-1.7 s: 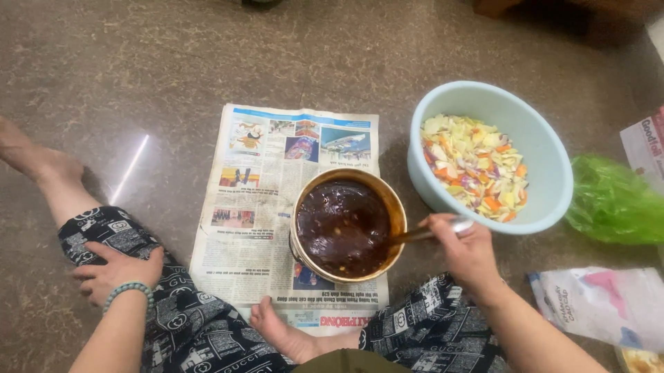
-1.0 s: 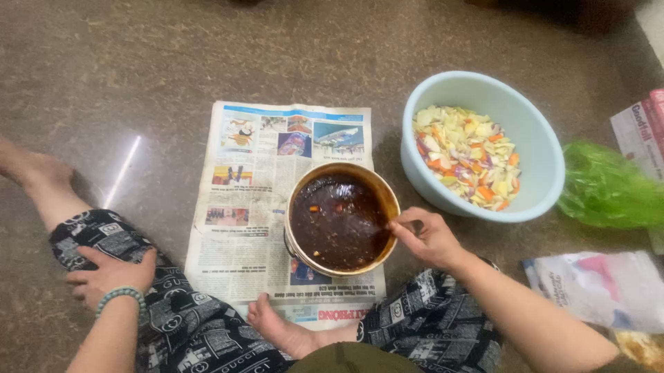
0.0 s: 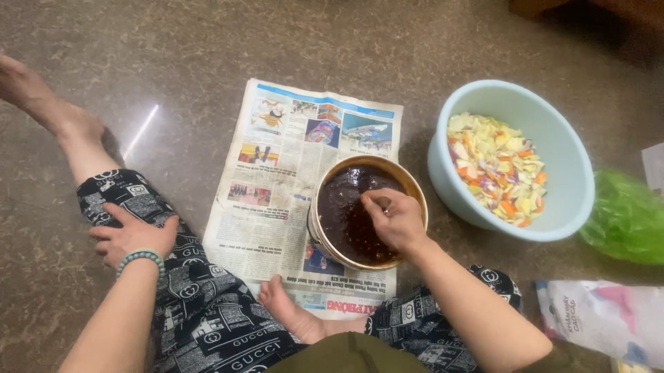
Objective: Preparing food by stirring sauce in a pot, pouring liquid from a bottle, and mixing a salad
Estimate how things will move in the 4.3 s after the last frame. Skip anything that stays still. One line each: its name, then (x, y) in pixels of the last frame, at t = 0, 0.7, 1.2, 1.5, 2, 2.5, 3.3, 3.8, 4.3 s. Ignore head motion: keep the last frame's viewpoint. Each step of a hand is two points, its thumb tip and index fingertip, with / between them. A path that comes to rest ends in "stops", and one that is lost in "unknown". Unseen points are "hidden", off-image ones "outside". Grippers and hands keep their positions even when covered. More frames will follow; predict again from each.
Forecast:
metal ladle: (378, 206) (414, 199) (389, 200) (394, 240) (421, 217) (377, 235) (381, 203) (380, 209) (385, 193)
right hand: (366, 203)/(363, 199) (492, 191)/(487, 189) (389, 233)/(385, 224) (396, 252)/(392, 251) (435, 226)/(428, 224) (379, 236)/(376, 237) (390, 221)/(385, 222) (371, 215)/(370, 218) (404, 207)/(399, 207)

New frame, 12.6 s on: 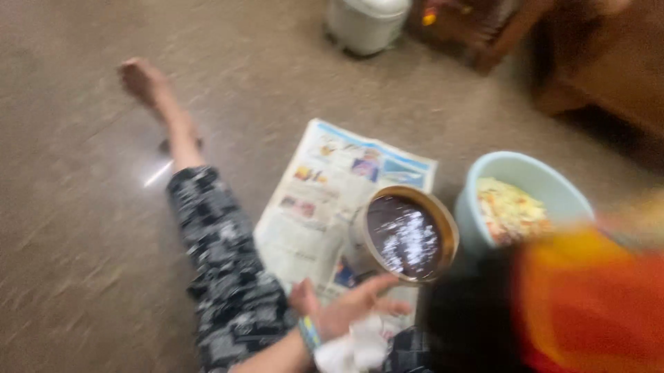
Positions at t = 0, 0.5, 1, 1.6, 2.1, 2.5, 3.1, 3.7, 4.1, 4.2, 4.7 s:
large plastic bottle of dark sauce: hidden (253, 182) (281, 238) (326, 240) (339, 258) (343, 256) (346, 261) (343, 258) (327, 258) (326, 256) (321, 254)
orange bottle cap: hidden (394, 79) (402, 176) (448, 200) (465, 232) (459, 233) (468, 250) (450, 252) (553, 211) (525, 252) (447, 288)
crumpled white tissue: (353, 348) (277, 343) (205, 338) (236, 300) (244, 301) stops

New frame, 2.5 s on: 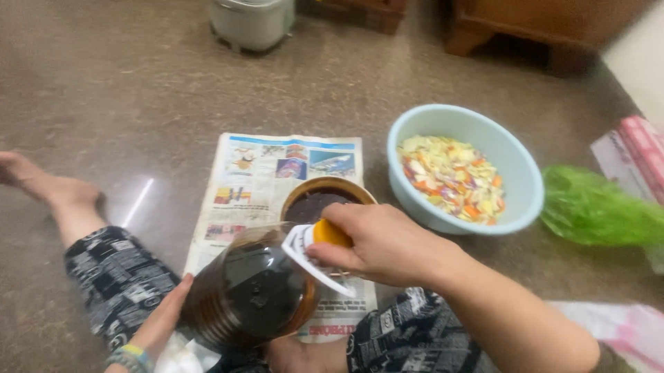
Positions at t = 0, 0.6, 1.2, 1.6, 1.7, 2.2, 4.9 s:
metal ladle: (352, 264) (352, 264) (352, 264) (352, 264) (352, 264) (352, 264) (360, 227)
large plastic bottle of dark sauce: (257, 287) (258, 293) (254, 290) (261, 286) (259, 285) (253, 286) (154, 329)
orange bottle cap: (330, 235) (338, 252) (325, 258) (413, 181) (430, 218) (384, 273) (384, 273)
left hand: (189, 275)/(194, 279) (186, 276)/(193, 281) (186, 275)/(189, 281) (187, 274)/(191, 281) (188, 271)/(193, 278) (181, 275)/(187, 281) outside
right hand: (314, 247)/(340, 240) (331, 277)/(346, 248) (340, 275)/(321, 240) (408, 202)/(404, 191) (419, 223)/(423, 200) (407, 255)/(406, 256) (364, 229)/(367, 236)

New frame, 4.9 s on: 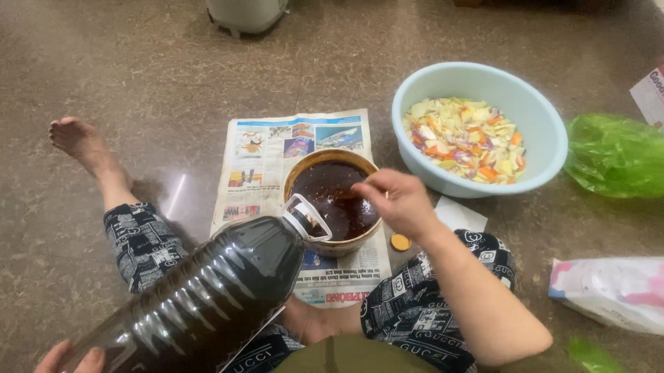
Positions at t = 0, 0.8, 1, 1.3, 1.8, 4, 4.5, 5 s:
metal ladle: (355, 194) (361, 199) (358, 187) (364, 198) (347, 193) (382, 201) (341, 196) (368, 175)
left hand: (58, 355)/(39, 350) (88, 351)/(56, 344) (91, 349)/(57, 344) (92, 351)/(60, 347) (90, 354)/(57, 345) unknown
right hand: (355, 193)/(360, 200) (365, 190)/(361, 197) (369, 182)/(361, 177) (362, 199)/(358, 198) (363, 197)/(354, 192) (398, 180)/(395, 183) (344, 195)/(338, 196) (400, 156)/(392, 163)

